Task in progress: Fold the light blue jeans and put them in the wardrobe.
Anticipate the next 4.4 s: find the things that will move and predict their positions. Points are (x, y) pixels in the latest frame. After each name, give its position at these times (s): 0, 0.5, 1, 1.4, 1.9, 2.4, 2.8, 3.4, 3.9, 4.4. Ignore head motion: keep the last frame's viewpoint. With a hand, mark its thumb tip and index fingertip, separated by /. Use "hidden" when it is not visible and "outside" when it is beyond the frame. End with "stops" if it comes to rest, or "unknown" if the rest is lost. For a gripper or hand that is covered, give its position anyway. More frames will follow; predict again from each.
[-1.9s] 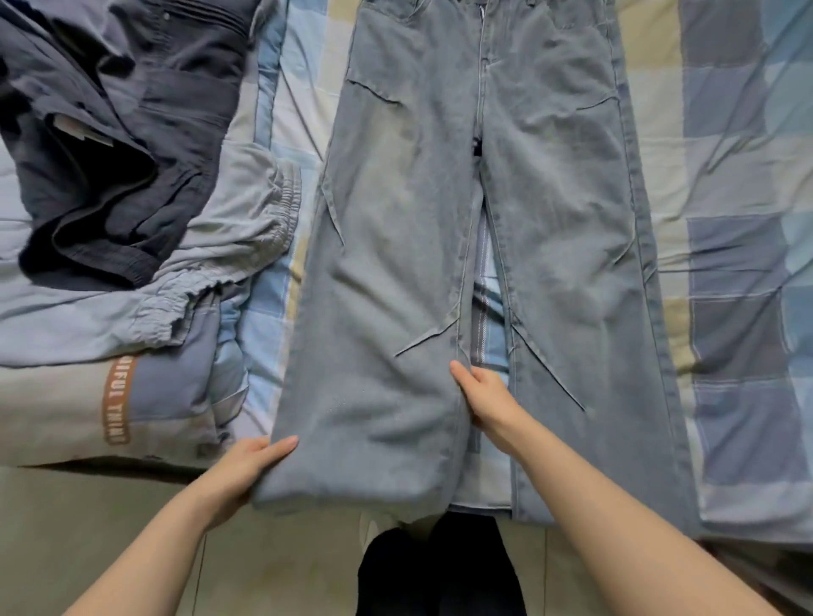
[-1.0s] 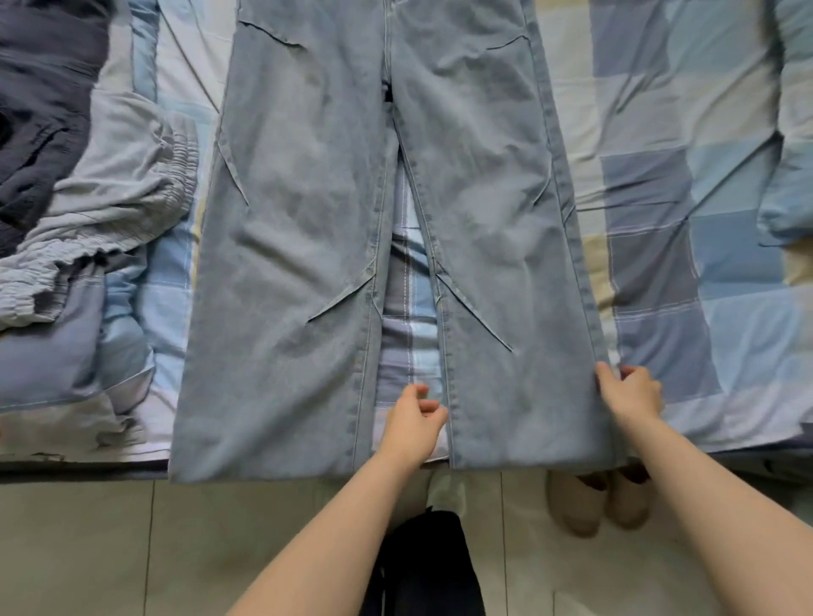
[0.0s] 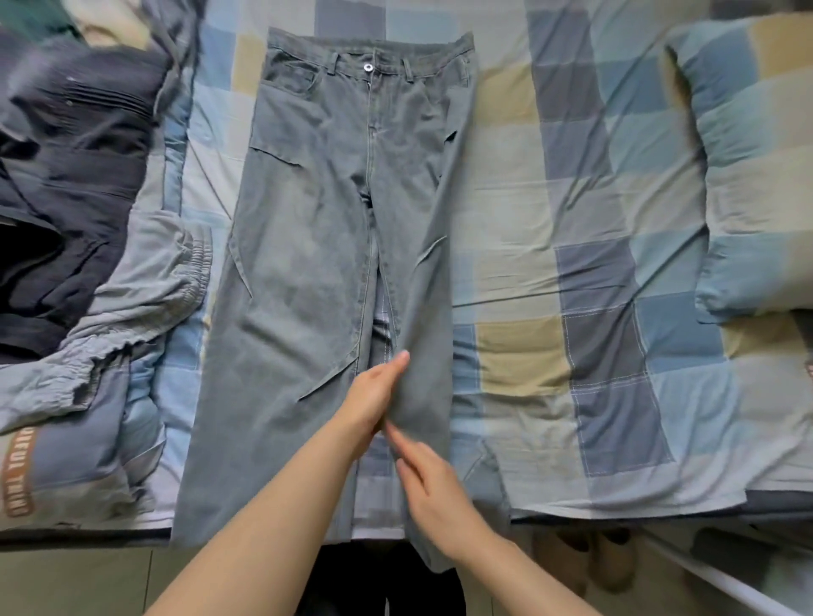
light blue jeans: (356, 267) (326, 265) (324, 254) (292, 238) (297, 226) (306, 217) (297, 203) (300, 196) (301, 207) (298, 219)
left hand: (414, 357)/(416, 378) (316, 401)/(328, 393) (350, 307)/(340, 307) (248, 298)/(244, 299) (237, 236)/(233, 243) (250, 241)/(257, 250) (238, 224)/(241, 252) (241, 242)/(240, 262) (251, 246)/(242, 257) (247, 245)/(247, 257)
right hand: (397, 462)/(381, 421) (355, 242)/(357, 234) (385, 193)/(370, 176) (287, 158)/(286, 157) (288, 135)/(263, 125) (291, 103)/(277, 94) (294, 50)/(291, 49) (290, 73)/(269, 64) (371, 109)/(369, 88) (354, 187)/(367, 172)

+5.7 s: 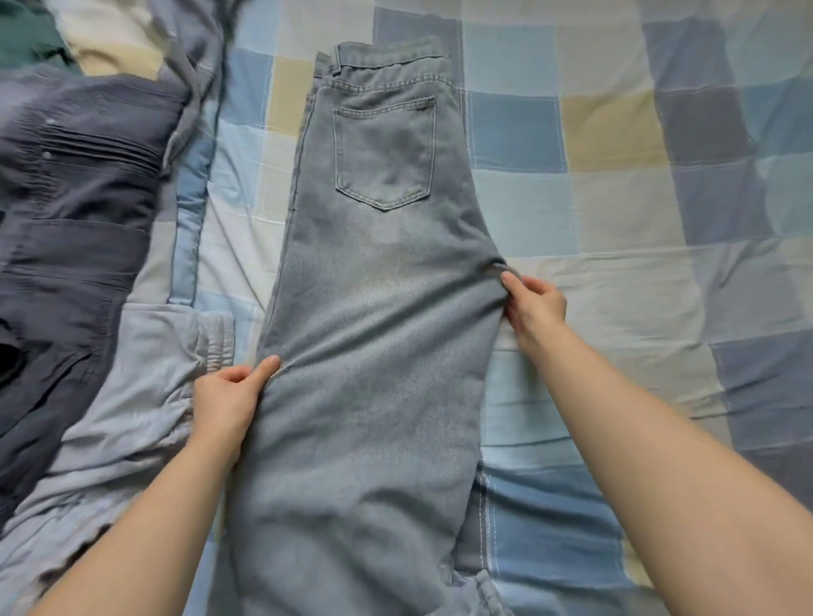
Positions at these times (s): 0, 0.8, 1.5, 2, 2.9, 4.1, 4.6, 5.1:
light blue jeans: (375, 343) (363, 392) (351, 480) (351, 455) (348, 501) (344, 419) (353, 400) (382, 536)
left hand: (278, 357)/(262, 386) (254, 550)/(230, 571) outside outside outside (158, 601)/(162, 546) outside outside
right hand: (497, 274)/(509, 277) (450, 558)/(463, 594) outside outside outside outside outside outside

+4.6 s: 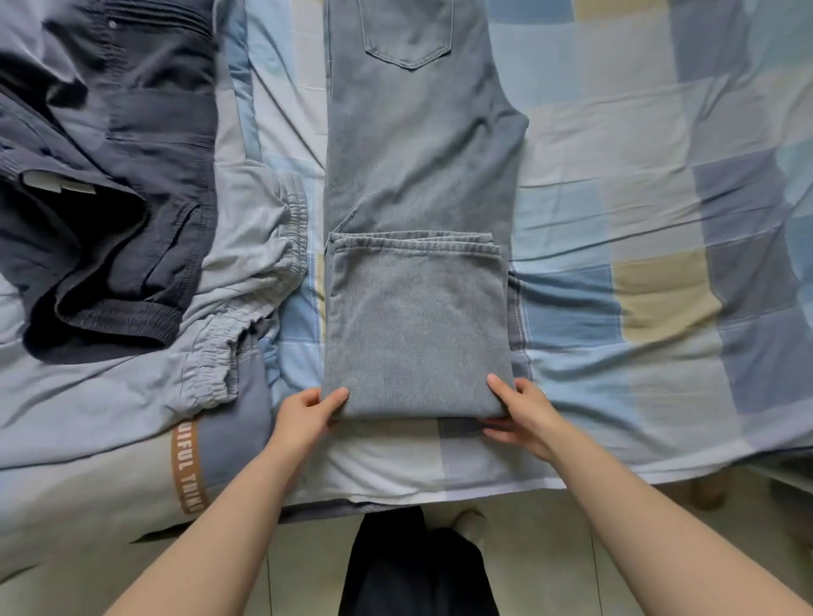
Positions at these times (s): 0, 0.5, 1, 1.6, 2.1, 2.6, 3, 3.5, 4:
light blue jeans: (419, 216) (464, 281) (500, 375) (453, 214) (449, 216) (470, 231) (460, 204) (458, 269) (446, 213)
left hand: (350, 390)/(340, 408) (417, 496)/(394, 506) outside/(417, 543) (389, 295)/(380, 291) (385, 359)/(344, 327) (472, 221)/(463, 165) (513, 295)/(506, 303) (502, 215)/(483, 217) (368, 248)/(416, 228)
right hand: (486, 378)/(490, 385) (571, 451)/(572, 446) (644, 577)/(612, 519) (567, 259)/(560, 268) (557, 317)/(557, 319) (567, 227)/(563, 229) (542, 232)/(558, 232) (484, 187)/(484, 231) (557, 231)/(513, 223)

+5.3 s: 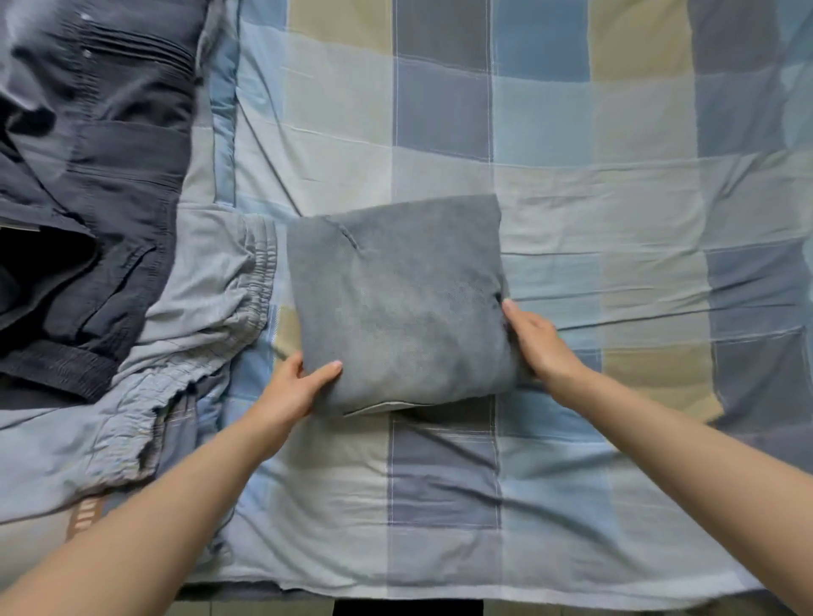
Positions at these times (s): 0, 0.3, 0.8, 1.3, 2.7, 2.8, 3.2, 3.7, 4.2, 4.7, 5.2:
light blue jeans: (404, 305) (404, 302) (405, 307) (445, 354) hidden hidden hidden hidden hidden hidden hidden
left hand: (340, 362)/(339, 351) (327, 350)/(326, 330) (329, 296)/(329, 320) (303, 337)/(316, 394) unknown
right hand: (493, 296)/(491, 333) (495, 298)/(511, 318) (483, 269)/(499, 289) (578, 321)/(564, 356) unknown

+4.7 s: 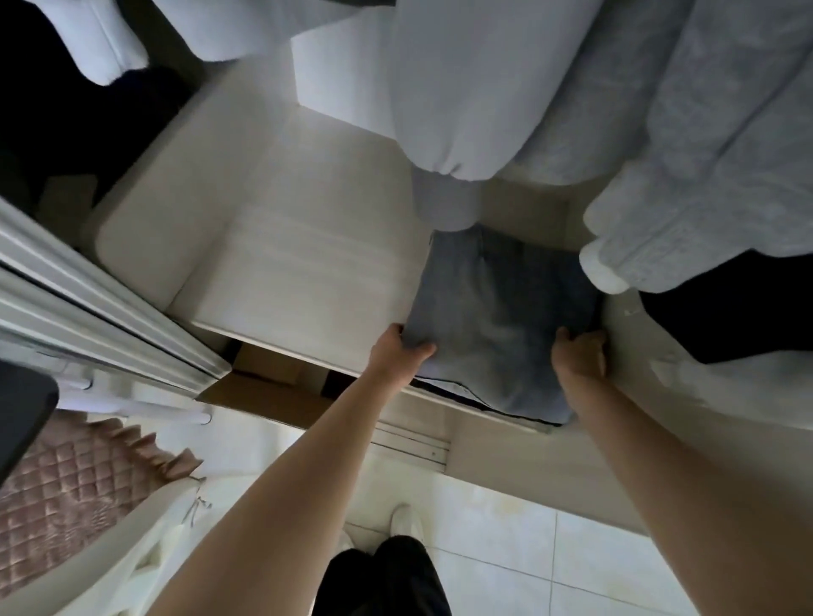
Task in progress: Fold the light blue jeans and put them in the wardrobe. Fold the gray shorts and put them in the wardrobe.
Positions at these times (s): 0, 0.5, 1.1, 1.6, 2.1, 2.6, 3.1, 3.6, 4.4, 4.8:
light blue jeans: (498, 324) (500, 328) (491, 358) (491, 358) (491, 358) hidden hidden hidden hidden hidden
left hand: (434, 345)/(413, 334) (424, 359)/(410, 345) (353, 448)/(360, 422) outside unknown
right hand: (564, 328)/(596, 341) (573, 343)/(597, 338) (518, 415)/(521, 379) outside unknown

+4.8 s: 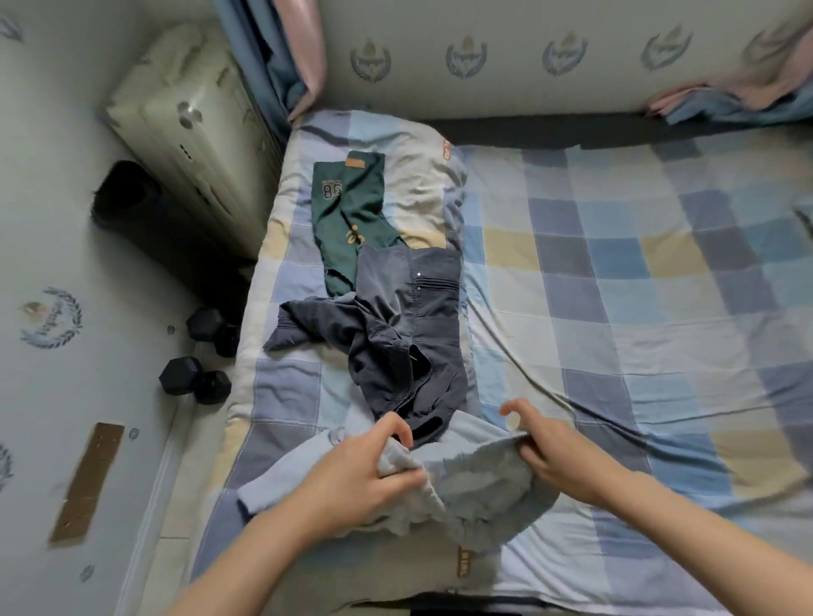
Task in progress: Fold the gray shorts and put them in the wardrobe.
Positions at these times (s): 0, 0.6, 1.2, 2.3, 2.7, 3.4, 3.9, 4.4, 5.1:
gray drawstring shorts: (438, 489) (661, 518) outside outside (712, 512) (632, 419) (631, 409) (634, 413) (642, 413)
left hand: (431, 477)/(411, 453) (711, 430)/(724, 431) (742, 460)/(809, 466) (739, 473)/(718, 450) (580, 401)/(580, 399) (567, 339)/(558, 316) (640, 494)/(648, 484) (655, 536)/(662, 523) (722, 544)/(716, 543)
right hand: (518, 444)/(498, 418) outside outside outside outside (731, 339)/(721, 318) (667, 444)/(632, 433) (665, 463)/(631, 453) (670, 465)/(637, 453)

